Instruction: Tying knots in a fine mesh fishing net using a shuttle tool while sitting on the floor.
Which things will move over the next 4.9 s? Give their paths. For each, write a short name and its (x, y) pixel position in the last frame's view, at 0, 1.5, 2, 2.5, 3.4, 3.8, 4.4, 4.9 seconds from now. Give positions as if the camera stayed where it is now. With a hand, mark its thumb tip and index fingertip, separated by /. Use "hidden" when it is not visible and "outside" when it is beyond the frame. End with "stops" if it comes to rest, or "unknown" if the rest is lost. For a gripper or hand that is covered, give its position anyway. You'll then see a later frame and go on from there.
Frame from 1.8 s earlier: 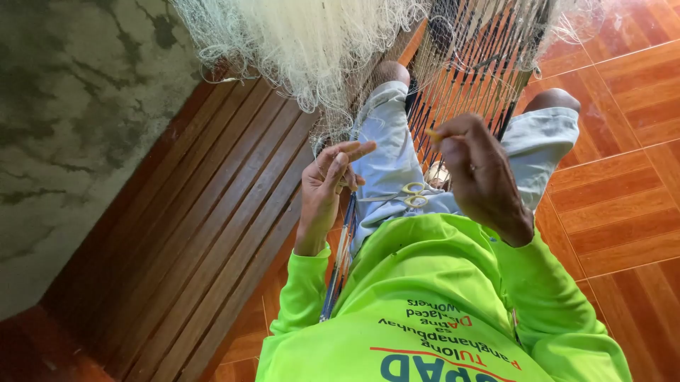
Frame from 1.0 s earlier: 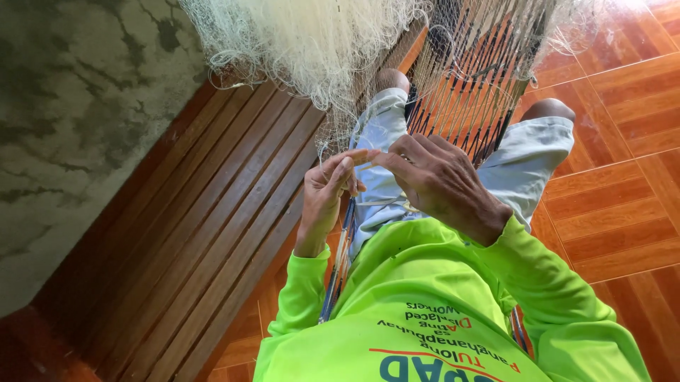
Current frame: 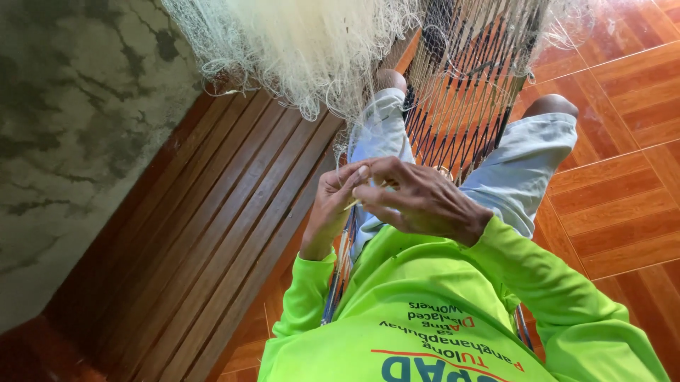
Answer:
thin yellow netting shuttle: (387, 188) (382, 179) (414, 175) (401, 174) (455, 252) (417, 179) (412, 225) (423, 244)
white fine mesh fishing net: (303, 48) (306, 44) (309, 49) (308, 49) (297, 57) (298, 56) (299, 63) (300, 62)
left hand: (363, 171)/(376, 164) (341, 160)/(351, 165) (346, 162)/(358, 165) (351, 162)/(361, 165) (341, 159)/(353, 163) stops
right hand: (373, 200)/(362, 197) (399, 188)/(384, 178) (396, 174)/(386, 172) (388, 182)/(376, 180) (438, 238)/(427, 235) (395, 188)/(387, 166) (383, 221)/(368, 217) (390, 234)/(373, 228)

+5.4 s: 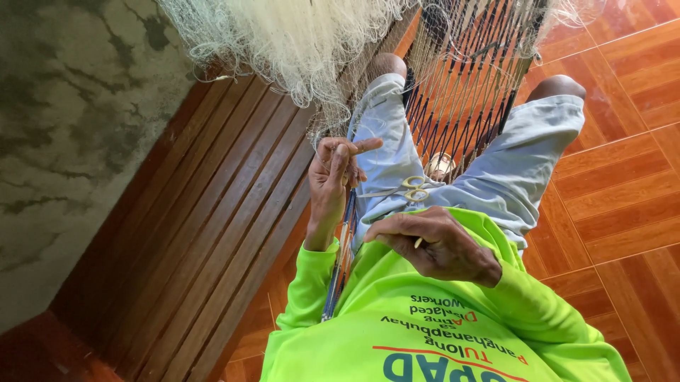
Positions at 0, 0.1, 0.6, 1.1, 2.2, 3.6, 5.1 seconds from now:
thin yellow netting shuttle: (419, 242) (412, 239) (397, 240) (379, 244) (393, 239) (389, 162) (387, 173)
white fine mesh fishing net: (291, 40) (291, 40) (295, 39) (294, 31) (293, 19) (285, 10) (292, 4)
left hand: (339, 148)/(349, 152) (341, 148)/(350, 151) (345, 153)/(348, 160) (350, 157)/(344, 160) (343, 159)/(333, 153) (346, 156)/(341, 158) (380, 152)/(372, 158)
right hand: (380, 235)/(364, 232) (379, 233)/(364, 229) (367, 233)/(348, 223) (360, 229)/(335, 215) (384, 241)/(352, 240) (398, 167)/(389, 159) (377, 167)/(379, 164)

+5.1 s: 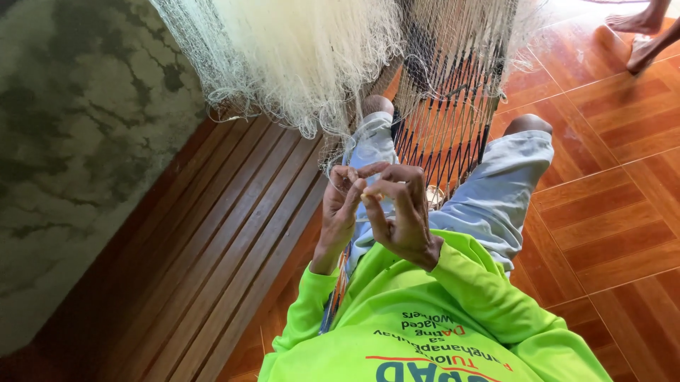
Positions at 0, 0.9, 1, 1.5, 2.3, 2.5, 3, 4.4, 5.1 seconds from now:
thin yellow netting shuttle: (372, 196) (443, 177) (432, 180) (437, 189) (434, 188) (442, 182) (464, 178) (462, 185) (404, 171)
left hand: (366, 179)/(359, 184) (356, 192)/(345, 188) (356, 194)/(344, 189) (341, 192)/(336, 191) (337, 190)/(331, 190) (338, 190)/(331, 190) (339, 189)/(331, 189) (340, 181)/(335, 181) (326, 177)/(334, 180)
right hand: (363, 191)/(364, 189) (471, 171)/(470, 160) (483, 182)/(479, 168) (411, 160)/(406, 146) (402, 184)/(387, 184) (407, 177)/(392, 174) (429, 168)/(409, 158) (497, 140)/(476, 131) (371, 175)/(366, 172)

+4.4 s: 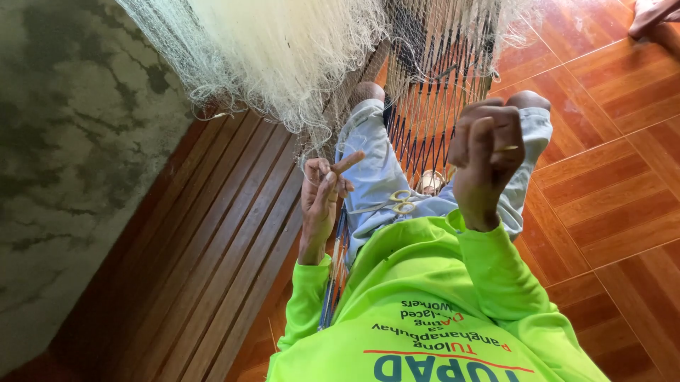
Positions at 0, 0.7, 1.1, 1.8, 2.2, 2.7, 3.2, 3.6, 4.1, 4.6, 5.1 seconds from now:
thin yellow netting shuttle: (453, 168) (396, 157) (397, 157) (399, 155) (396, 158) (396, 157) (398, 157) (402, 160) (401, 162) (395, 163) (393, 167)
white fine mesh fishing net: (268, 55) (270, 60) (270, 64) (272, 63) (275, 65) (273, 63) (274, 61) (273, 59) (273, 58) (275, 63) (277, 68)
left hand: (330, 173)/(326, 173) (316, 169)/(325, 171) (297, 170)/(308, 168) (300, 171)/(310, 165) (297, 171)/(306, 168) (298, 170)/(299, 165) (318, 160)/(321, 158) (319, 159)/(326, 165) (319, 154)/(333, 156) (320, 156)/(325, 159) (310, 157)/(319, 166)
right hand: (486, 118)/(464, 110) (363, 163)/(358, 161) (365, 150)/(360, 151) (368, 149)/(364, 153) (365, 154)/(362, 160) (367, 153)/(366, 159) (370, 149)/(366, 155) (373, 147)/(371, 149) (372, 147)/(371, 154) (364, 157)/(364, 164) (360, 162)/(360, 171)

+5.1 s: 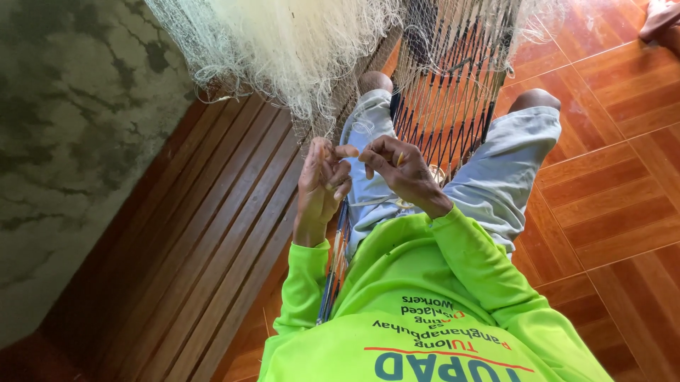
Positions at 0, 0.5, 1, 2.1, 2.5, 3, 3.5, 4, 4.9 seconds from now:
thin yellow netting shuttle: (399, 159) (403, 147) (387, 158) (391, 141) (392, 141) (394, 143) (405, 151) (417, 160) (409, 159)
white fine mesh fishing net: (285, 49) (280, 51) (283, 55) (282, 50) (278, 48) (277, 50) (276, 65) (271, 77) (274, 47)
left hand: (314, 145)/(323, 155) (307, 149)/(315, 155) (313, 152)/(320, 157) (285, 167)/(286, 163) (300, 166)/(297, 167) (271, 174)/(275, 170) (262, 172)/(268, 170) (274, 177)/(278, 175) (307, 166)/(311, 164)
right hand: (366, 153)/(365, 162) (375, 144)/(369, 140) (361, 170)/(351, 160) (382, 141)/(377, 140) (382, 142)/(376, 142) (384, 142)/(378, 141) (385, 150)/(381, 147) (391, 147)/(387, 143) (378, 151)/(373, 144)

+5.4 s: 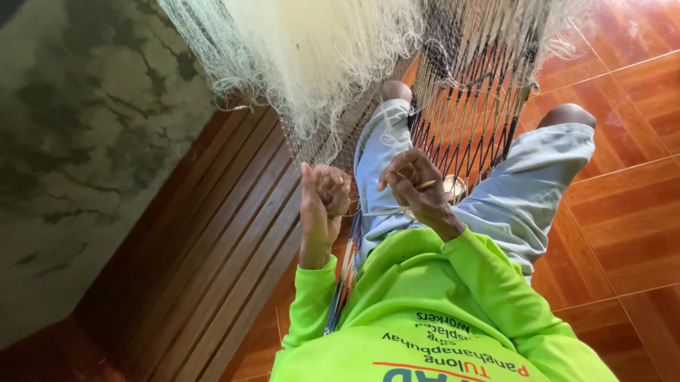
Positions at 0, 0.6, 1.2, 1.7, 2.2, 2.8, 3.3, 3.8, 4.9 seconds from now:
thin yellow netting shuttle: (425, 185) (423, 186) (419, 187) (421, 184) (417, 185) stops
white fine mesh fishing net: (304, 57) (311, 71) (308, 74) (306, 74) (305, 92) (302, 94) stops
left hand: (301, 166)/(337, 179) (313, 169)/(345, 166) (336, 167)/(368, 175) (328, 168)/(362, 157) (341, 183)/(353, 155) (338, 171)/(349, 165) (339, 170)/(351, 169) (333, 169)/(357, 170) (341, 185)/(347, 160)
right hand: (394, 176)/(392, 167) (390, 178)/(390, 170) (386, 181)/(384, 174) (387, 178)/(385, 170) (384, 178)/(381, 171) (381, 180)/(378, 172) (379, 185)/(377, 177) stops

